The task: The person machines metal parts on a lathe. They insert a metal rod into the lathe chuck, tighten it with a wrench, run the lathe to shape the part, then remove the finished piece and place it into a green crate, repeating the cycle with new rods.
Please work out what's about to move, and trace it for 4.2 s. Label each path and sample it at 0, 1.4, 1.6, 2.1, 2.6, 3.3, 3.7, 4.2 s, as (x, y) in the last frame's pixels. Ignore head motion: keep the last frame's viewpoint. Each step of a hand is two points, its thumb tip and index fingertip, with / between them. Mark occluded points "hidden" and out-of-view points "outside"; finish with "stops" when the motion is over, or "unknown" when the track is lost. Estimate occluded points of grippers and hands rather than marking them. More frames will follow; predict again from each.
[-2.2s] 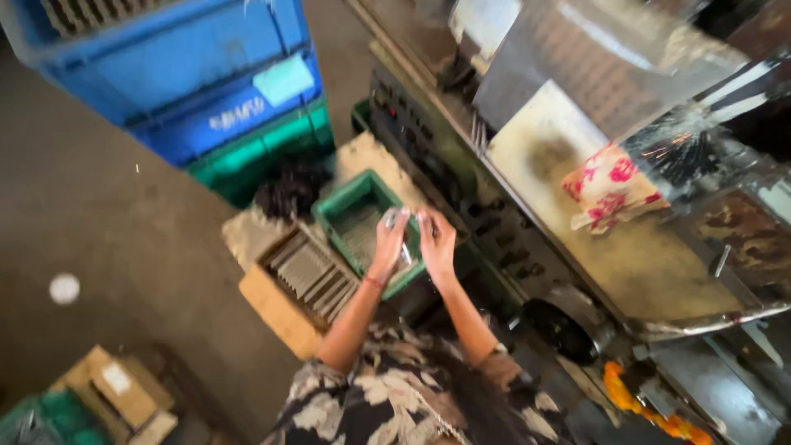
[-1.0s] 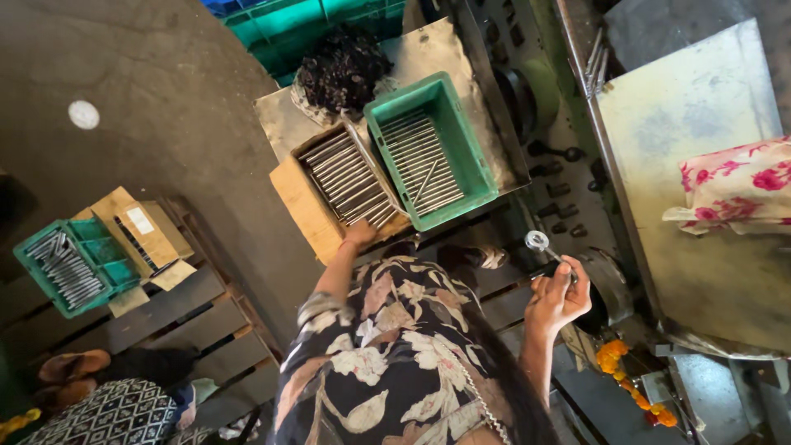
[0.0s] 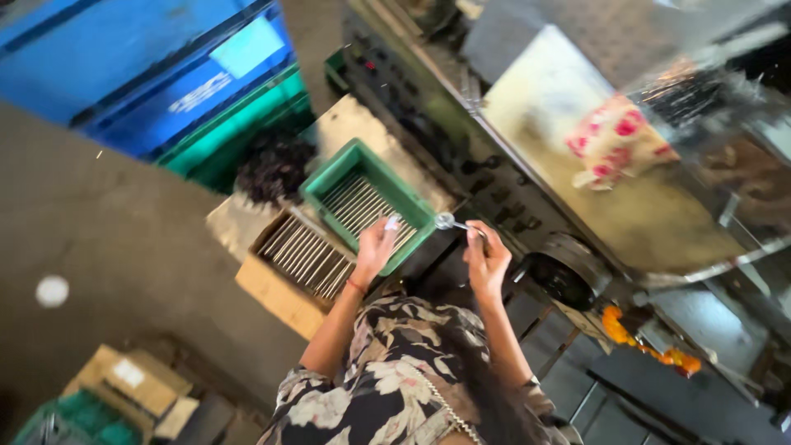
ring-shaped metal lathe dog: (445, 221) (494, 216) (484, 214) (502, 233) (526, 238) (533, 230) (518, 218) (506, 222)
steel rod: (391, 227) (476, 230) (460, 246) (470, 262) (501, 270) (519, 250) (485, 246) (485, 247)
small metal wrench key: (478, 235) (527, 247) (532, 273) (526, 259) (551, 272) (561, 263) (534, 241) (531, 247)
left hand: (399, 221)/(398, 222) (513, 228)/(504, 222) (499, 220)/(493, 221) (511, 239)/(508, 239) (542, 250)/(536, 247) (560, 249)/(553, 244) (536, 227)/(526, 230) (530, 234)/(520, 229)
right hand: (471, 232)/(471, 225) (526, 240)/(513, 248) (530, 278)/(535, 274) (523, 259)/(531, 256) (552, 268)/(555, 265) (559, 263)/(560, 255) (531, 241)/(539, 233) (528, 245)/(534, 236)

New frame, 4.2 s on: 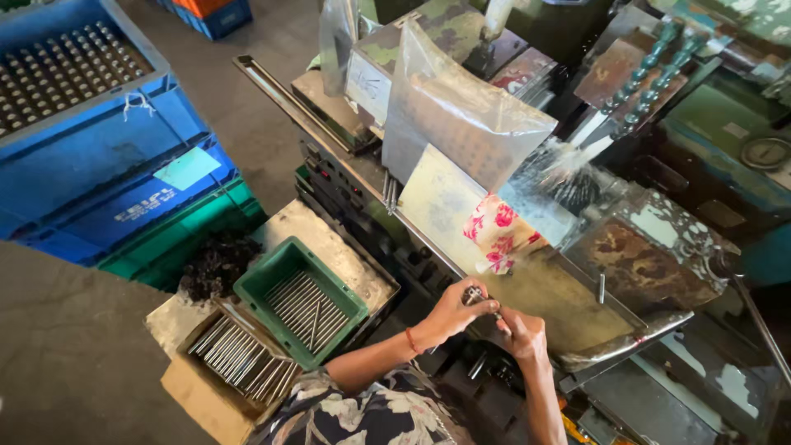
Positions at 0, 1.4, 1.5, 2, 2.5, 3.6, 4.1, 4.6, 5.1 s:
ring-shaped metal lathe dog: (472, 295) (530, 263) hidden hidden hidden (518, 183) (515, 178) (510, 175) (509, 174)
steel rod: (452, 323) (497, 283) (516, 267) (528, 215) (528, 210) (527, 201) (527, 196) (532, 194) (534, 194)
long metal tailstock lever: (760, 324) (760, 324) (760, 324) (760, 324) (733, 367) (735, 369) (733, 372) (722, 381) (725, 385)
left hand: (495, 306)/(485, 301) (536, 273)/(533, 273) (554, 237)/(548, 246) (544, 181)/(537, 178) (538, 174)/(533, 173) (540, 178)/(527, 173) (542, 179)/(520, 169) (541, 177)/(514, 163) (542, 177)/(516, 163)
right hand: (498, 319)/(502, 309) (499, 357)/(513, 363) (481, 379)/(528, 406) (717, 370)/(699, 352) (748, 428)/outside (779, 438)/outside (782, 441)/outside (754, 438)/outside outside

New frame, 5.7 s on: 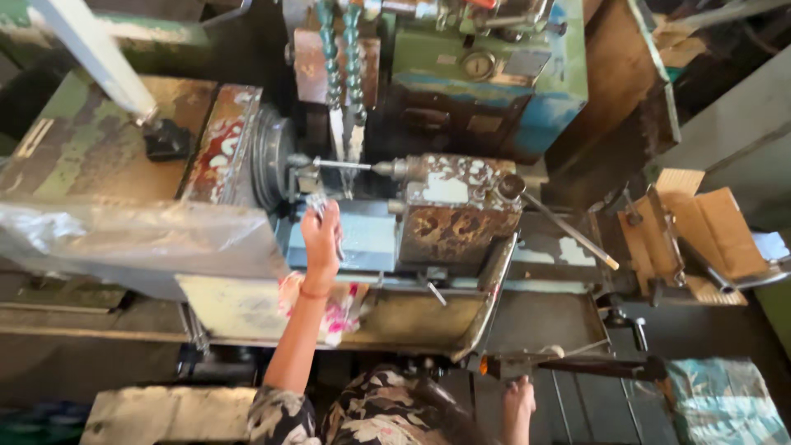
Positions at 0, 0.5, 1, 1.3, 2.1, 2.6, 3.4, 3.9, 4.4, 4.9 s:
ring-shaped metal lathe dog: (318, 203) (283, 329) (265, 365) (292, 351) (277, 369) (236, 418) outside (249, 395) (375, 436) (346, 434)
steel rod: (331, 232) (279, 341) (264, 379) (292, 366) (274, 400) outside outside outside outside outside
small metal wrench key: hidden (533, 306) hidden hidden hidden (283, 394) (250, 430) (294, 393) outside outside
left hand: (332, 200)/(331, 209) (296, 325)/(295, 334) (280, 361)/(268, 369) (307, 346)/(298, 355) (296, 360)/(290, 367) (250, 390)/(258, 410) (204, 428)/outside (276, 422)/(279, 429) outside outside
right hand: (533, 358)/(519, 364) (546, 320)/(526, 329) unknown

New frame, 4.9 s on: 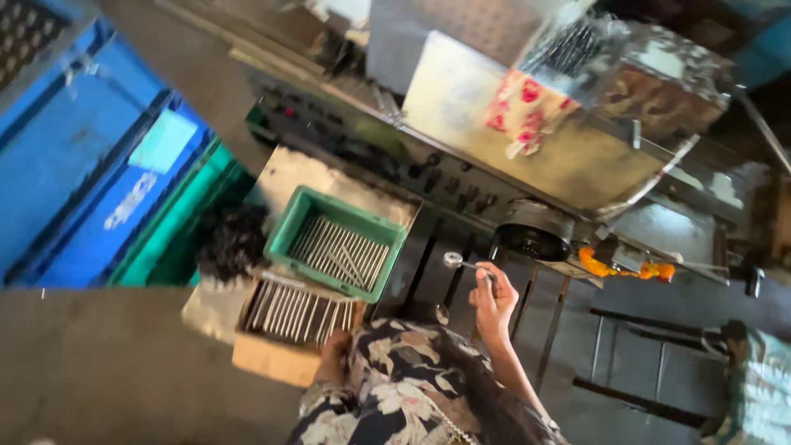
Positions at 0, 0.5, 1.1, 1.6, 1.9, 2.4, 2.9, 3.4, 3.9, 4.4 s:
ring-shaped metal lathe dog: (452, 260) (454, 260) (485, 224) (515, 223) (504, 248) (504, 208) (516, 219) (523, 214) (510, 208) (396, 216)
steel rod: hidden hidden (446, 232) (502, 248) (504, 249) (491, 232) (505, 239) (503, 248) (495, 246) (403, 253)
small metal wrench key: (488, 282) (487, 282) (514, 250) (542, 250) (517, 252) (528, 233) (546, 251) (553, 249) (536, 232) (502, 244)
left hand: (354, 315)/(347, 324) (349, 308)/(341, 319) (452, 234)/(451, 239) (526, 233)/(524, 215) (513, 260)/(516, 243) (525, 218)/(518, 213) (538, 229)/(532, 223) (543, 223)/(535, 221) (528, 210)/(522, 212) (391, 204)/(388, 222)
right hand: (482, 273)/(479, 266) (478, 274)/(475, 267) (507, 239)/(506, 232) (538, 243)/(536, 236) (522, 243)/(515, 257) (524, 230)/(527, 222) (539, 249)/(532, 241) (547, 251)/(530, 259) (532, 232)/(520, 254) (503, 218)/(493, 217)

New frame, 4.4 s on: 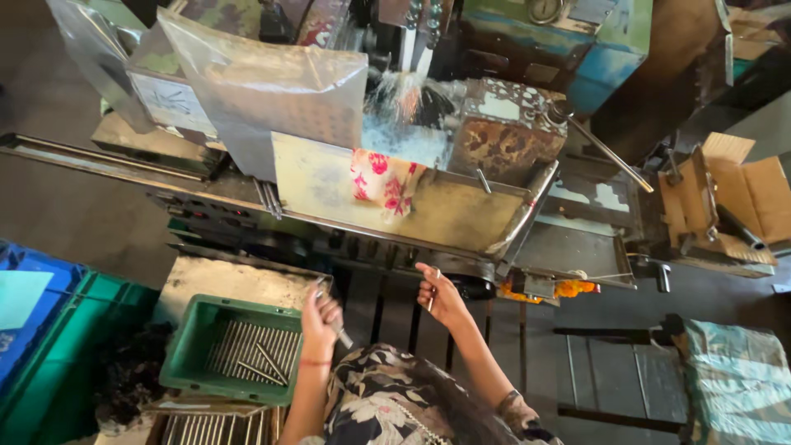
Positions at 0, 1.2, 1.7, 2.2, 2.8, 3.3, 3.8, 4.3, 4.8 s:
ring-shaped metal lathe dog: hidden hidden hidden hidden (375, 106) (389, 98) (378, 110) (363, 114) (367, 113)
ring-shaped metal lathe dog: (321, 289) (385, 168) hidden hidden hidden hidden (383, 109) (375, 109) (376, 106)
steel rod: (336, 325) (382, 198) (413, 130) (411, 136) (410, 123) (415, 112) (411, 105) (400, 103) (404, 96)
long metal tailstock lever: (609, 153) (609, 153) (602, 164) (601, 168) (599, 167) (602, 155) (598, 146) (595, 142) (592, 152)
left hand: (314, 278)/(315, 297) (394, 164)/(390, 166) (408, 88)/(394, 96) (403, 97)/(398, 103) (405, 94)/(387, 93) (418, 82)/(403, 80) (409, 93)/(389, 92) (397, 93)/(374, 94) (390, 83)/(374, 87)
right hand: (428, 264)/(419, 265) (485, 249)/(477, 242) (629, 184)/(636, 203) (646, 193)/(642, 216) (645, 199)/(643, 220) (655, 188)/(648, 212) (664, 190)/(651, 211) (663, 187)/(650, 209) (641, 204)/(640, 223)

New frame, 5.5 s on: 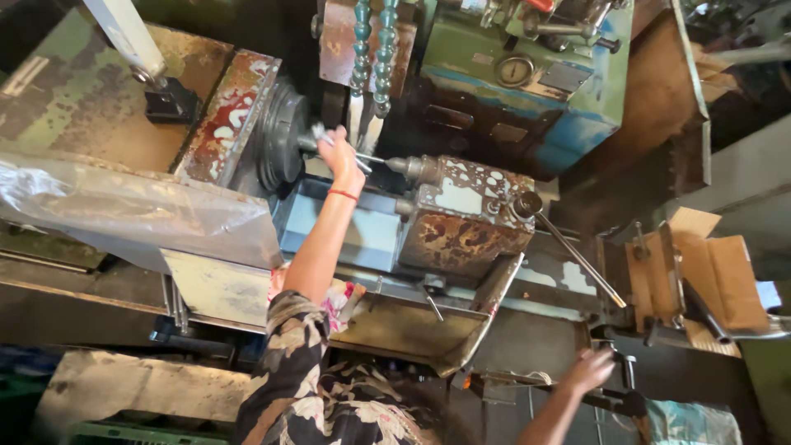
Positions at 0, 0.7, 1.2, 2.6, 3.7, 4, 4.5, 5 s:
ring-shaped metal lathe dog: (321, 133) (250, 277) (207, 352) (158, 438) (368, 365) (384, 356) (375, 385) (352, 388)
steel rod: (346, 155) (252, 284) (206, 355) (159, 442) hidden hidden hidden hidden
small metal wrench key: hidden hidden (260, 342) (194, 396) (407, 376) (422, 369) (410, 394) (390, 396)
left hand: (336, 115)/(324, 123) (270, 267)/(273, 268) (227, 335)/(219, 355) (166, 406)/(170, 433) (214, 436)/(185, 433) (198, 429)/(174, 416) (171, 427)/(163, 404) (273, 412)/(278, 402)
right hand: (602, 338)/(593, 337) (533, 353)/(519, 364) (265, 338)/(263, 347) (188, 394)/(182, 403) (397, 373)/(399, 365) (412, 367)/(413, 361) (402, 394)/(403, 386) (377, 394)/(381, 385)

